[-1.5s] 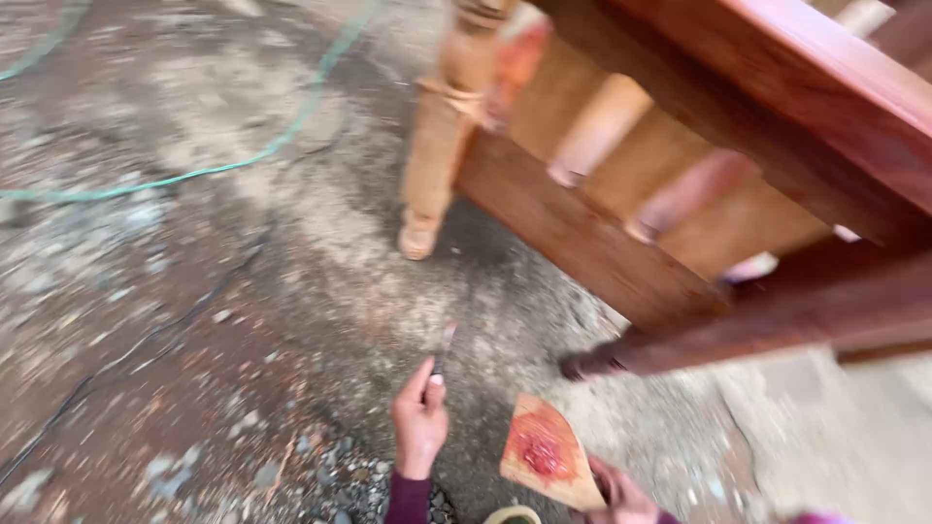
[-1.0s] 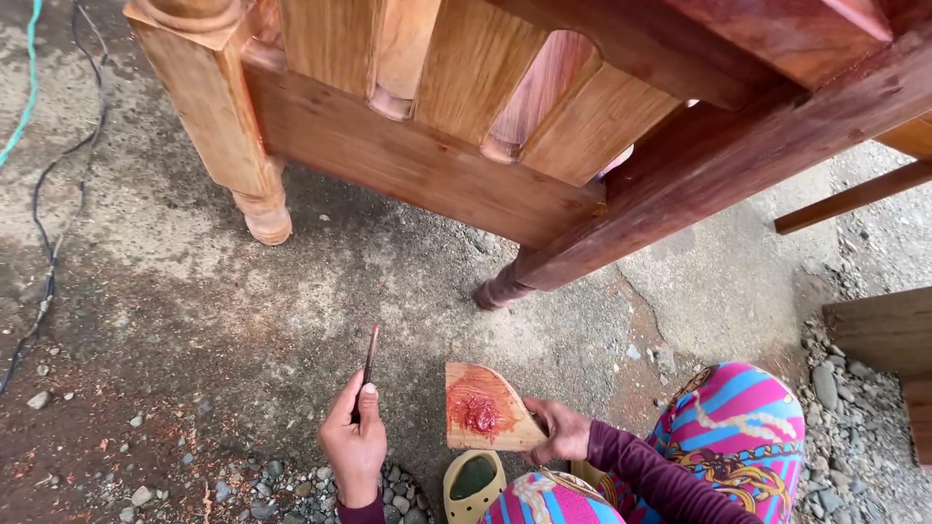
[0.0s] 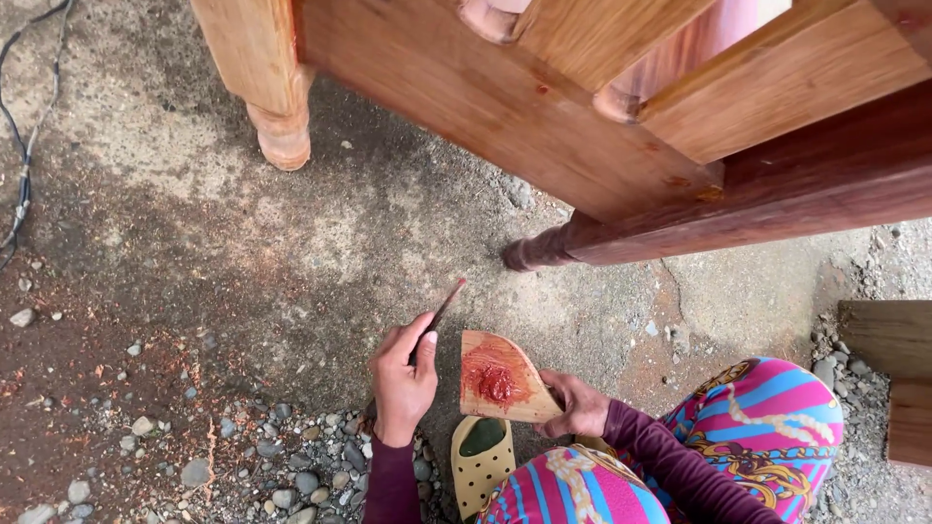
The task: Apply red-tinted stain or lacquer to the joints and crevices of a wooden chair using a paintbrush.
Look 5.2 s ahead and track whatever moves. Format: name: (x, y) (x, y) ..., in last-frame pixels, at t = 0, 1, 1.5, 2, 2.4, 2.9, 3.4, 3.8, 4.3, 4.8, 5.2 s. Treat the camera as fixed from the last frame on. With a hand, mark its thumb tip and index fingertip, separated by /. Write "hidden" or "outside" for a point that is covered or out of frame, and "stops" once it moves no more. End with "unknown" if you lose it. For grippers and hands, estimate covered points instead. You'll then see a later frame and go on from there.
black-handled chisel-like applicator: (421, 342) (357, 367) (403, 343) (391, 332) (384, 311) (385, 304) (468, 293) (547, 293) (553, 291) (558, 283) (558, 283)
wooden palette block with red paste: (501, 380) (478, 329) (467, 285) (454, 282) (463, 277) (494, 290) (481, 374) (552, 399) (563, 412) stops
left hand: (432, 336)/(428, 312) (406, 339)/(398, 343) (452, 340)/(447, 345) (436, 334)/(432, 341) (442, 318)/(435, 326) (444, 310)/(435, 324) (495, 297)/(519, 282) (562, 292)/(583, 273) (568, 291)/(584, 275) (574, 285)/(587, 270) (574, 287)/(586, 272)
right hand: (541, 434)/(521, 396) (530, 381)/(519, 320) (496, 348)/(483, 304) (487, 341)/(475, 306) (485, 343)/(478, 298) (519, 353)/(517, 316) (515, 425)/(496, 386) (577, 455)/(568, 418) (590, 473)/(580, 439) (594, 470)/(580, 442) (593, 467)/(579, 435)

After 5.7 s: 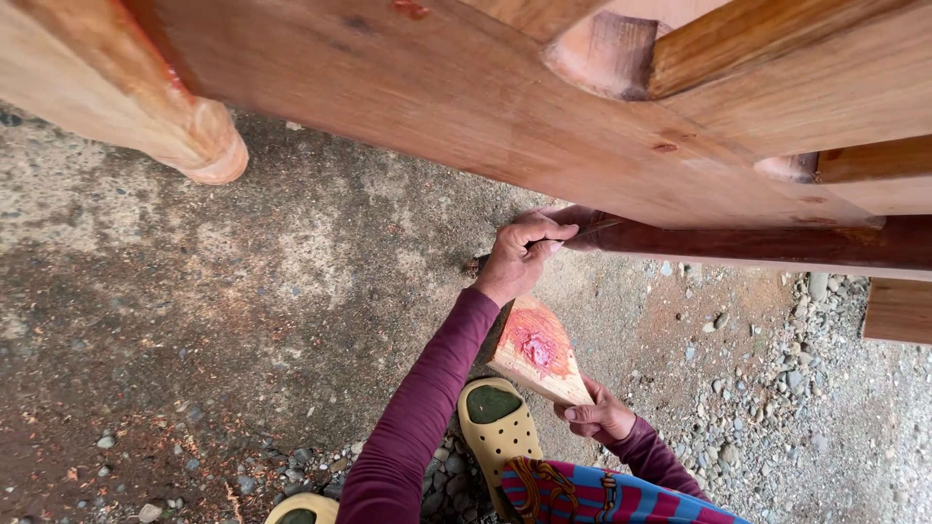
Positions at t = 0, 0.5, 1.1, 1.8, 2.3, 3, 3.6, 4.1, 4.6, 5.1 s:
black-handled chisel-like applicator: (533, 245) (533, 237) (533, 227) (536, 229) (539, 233) (511, 243) (518, 248) (525, 254) (526, 265) (529, 264)
left hand: (558, 238)/(575, 230) (547, 230)/(572, 220) (552, 226)/(574, 220) (555, 225)/(573, 217) (554, 237)/(577, 227) (549, 240)/(556, 220) (534, 245)/(562, 215) (550, 245)/(569, 222) (550, 268)/(568, 230) (554, 260)/(571, 229)

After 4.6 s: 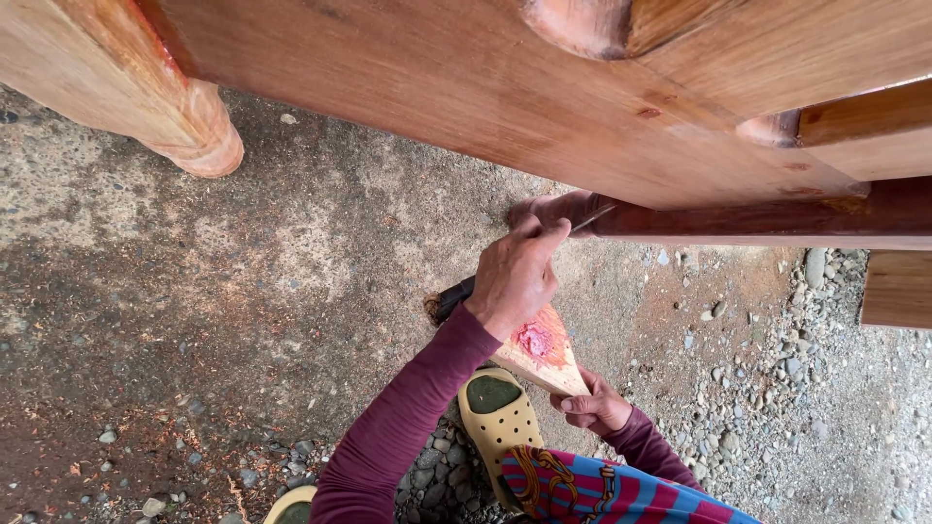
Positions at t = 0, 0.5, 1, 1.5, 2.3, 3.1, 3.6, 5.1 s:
black-handled chisel-like applicator: (521, 258) (524, 256) (544, 272) (536, 268) (520, 243) (517, 243) (457, 267) (406, 310)
wooden palette block with red paste: (534, 345) (536, 345) (540, 351) (540, 351) (539, 349) (538, 350) (536, 331) (509, 276)
left hand: (546, 260)/(562, 221) (550, 252)/(566, 220) (562, 273)/(576, 231) (556, 263)/(565, 234) (553, 246)/(568, 214) (566, 241)/(575, 213) (501, 255)/(509, 231) (456, 303)/(453, 287)
right hand: (566, 408)/(549, 367) (566, 408)/(550, 364) (565, 407)/(550, 364) (567, 407)/(550, 365) (566, 407)/(549, 366) (566, 409)/(550, 364) (570, 405)/(555, 358) (507, 344)/(508, 312)

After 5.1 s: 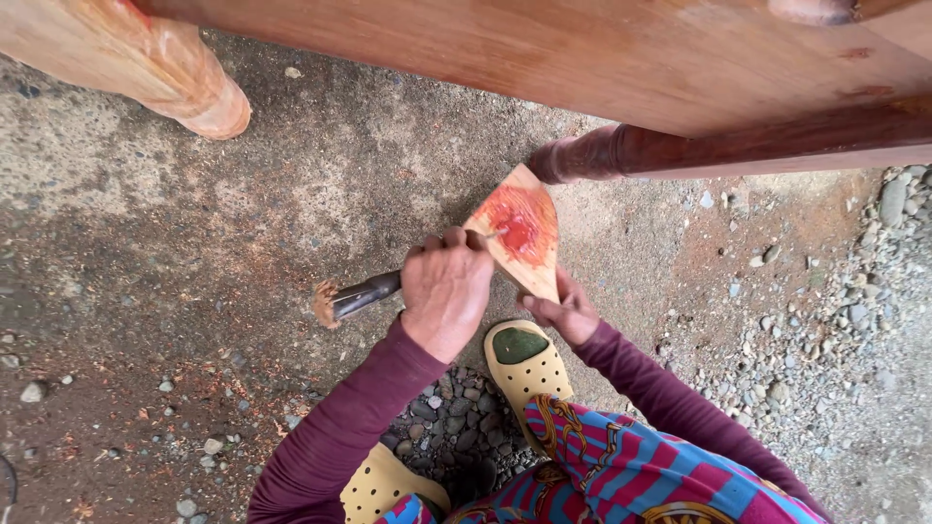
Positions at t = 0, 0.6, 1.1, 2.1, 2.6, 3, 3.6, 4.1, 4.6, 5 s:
black-handled chisel-like applicator: (415, 274) (406, 239) (428, 222) (381, 231) (403, 215) (395, 229) (555, 221) (588, 207) (605, 198) (617, 197)
wooden palette block with red paste: (517, 230) (489, 203) (499, 204) (480, 204) (484, 203) (481, 196) (483, 209) stops
left hand: (466, 262)/(462, 247) (447, 246)/(436, 249) (468, 230)/(456, 224) (437, 222)/(433, 234) (458, 218)/(455, 226) (461, 229)/(458, 239) (564, 218)/(584, 185) (598, 210)/(613, 175) (609, 201)/(626, 166) (624, 203)/(641, 170)
right hand: (526, 302)/(526, 269) (500, 281)/(494, 258) (496, 280)/(494, 263) (493, 282)/(493, 256) (487, 282)/(492, 257) (490, 280)/(491, 254) (574, 267)/(565, 246) (801, 162)/(823, 127) (768, 159)/(785, 129) (771, 158)/(775, 141)

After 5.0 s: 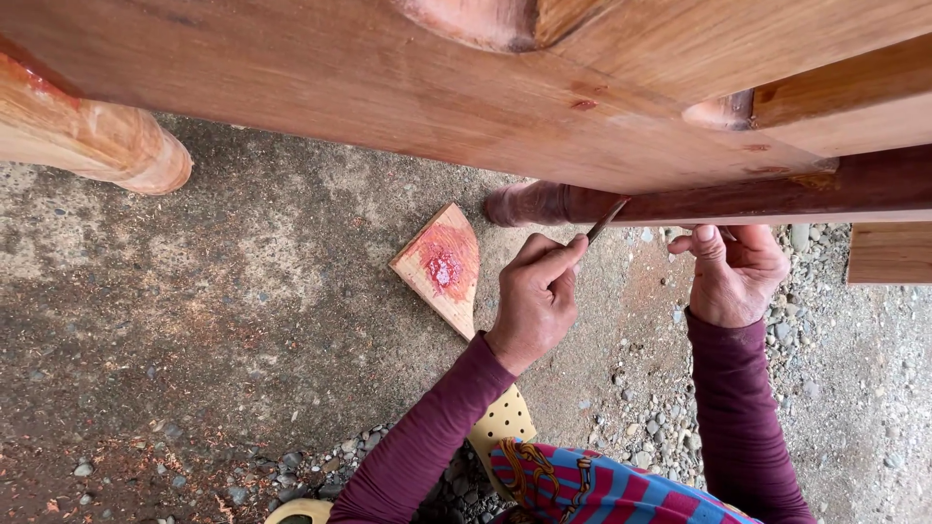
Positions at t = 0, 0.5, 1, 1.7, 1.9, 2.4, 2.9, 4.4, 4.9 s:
black-handled chisel-like applicator: (565, 259) (544, 260) (514, 240) (522, 217) (510, 211) (544, 260) (557, 261) (563, 281) (562, 307)
left hand: (572, 264)/(585, 235) (551, 263)/(569, 236) (529, 257)/(559, 220) (538, 229)/(571, 202) (533, 221)/(562, 198) (551, 253)/(567, 226) (561, 260)/(573, 234) (575, 266)/(580, 230) (586, 281)/(589, 247)

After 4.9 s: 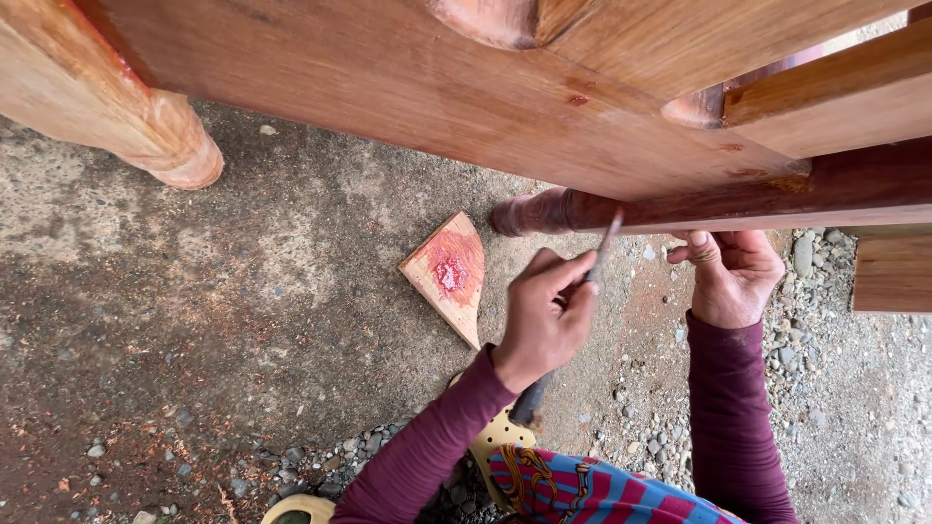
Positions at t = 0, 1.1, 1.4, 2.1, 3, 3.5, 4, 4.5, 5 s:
black-handled chisel-like applicator: (566, 310) (516, 245) (546, 280) (584, 310) (362, 322) (374, 328) (353, 274) (382, 243) (397, 246)
wooden palette block with red paste: (449, 271) (449, 271) (449, 271) (449, 271) (449, 271) (449, 271) (452, 253) (452, 249) (458, 245)
left hand: (590, 286)/(594, 253) (538, 239)/(556, 219) (567, 271)/(578, 244) (603, 275)/(611, 251) (401, 314)/(401, 306) (408, 317)/(410, 294) (391, 276)/(386, 272) (412, 262)/(398, 261) (431, 271)/(421, 271)
right hand: (698, 228)/(704, 209) (696, 229)/(701, 217) (697, 227)/(703, 214) (692, 226)/(698, 212) (666, 226)/(669, 224) (508, 311)/(515, 294) (454, 334)/(465, 314) (447, 320)/(445, 302) (452, 316)/(448, 300)

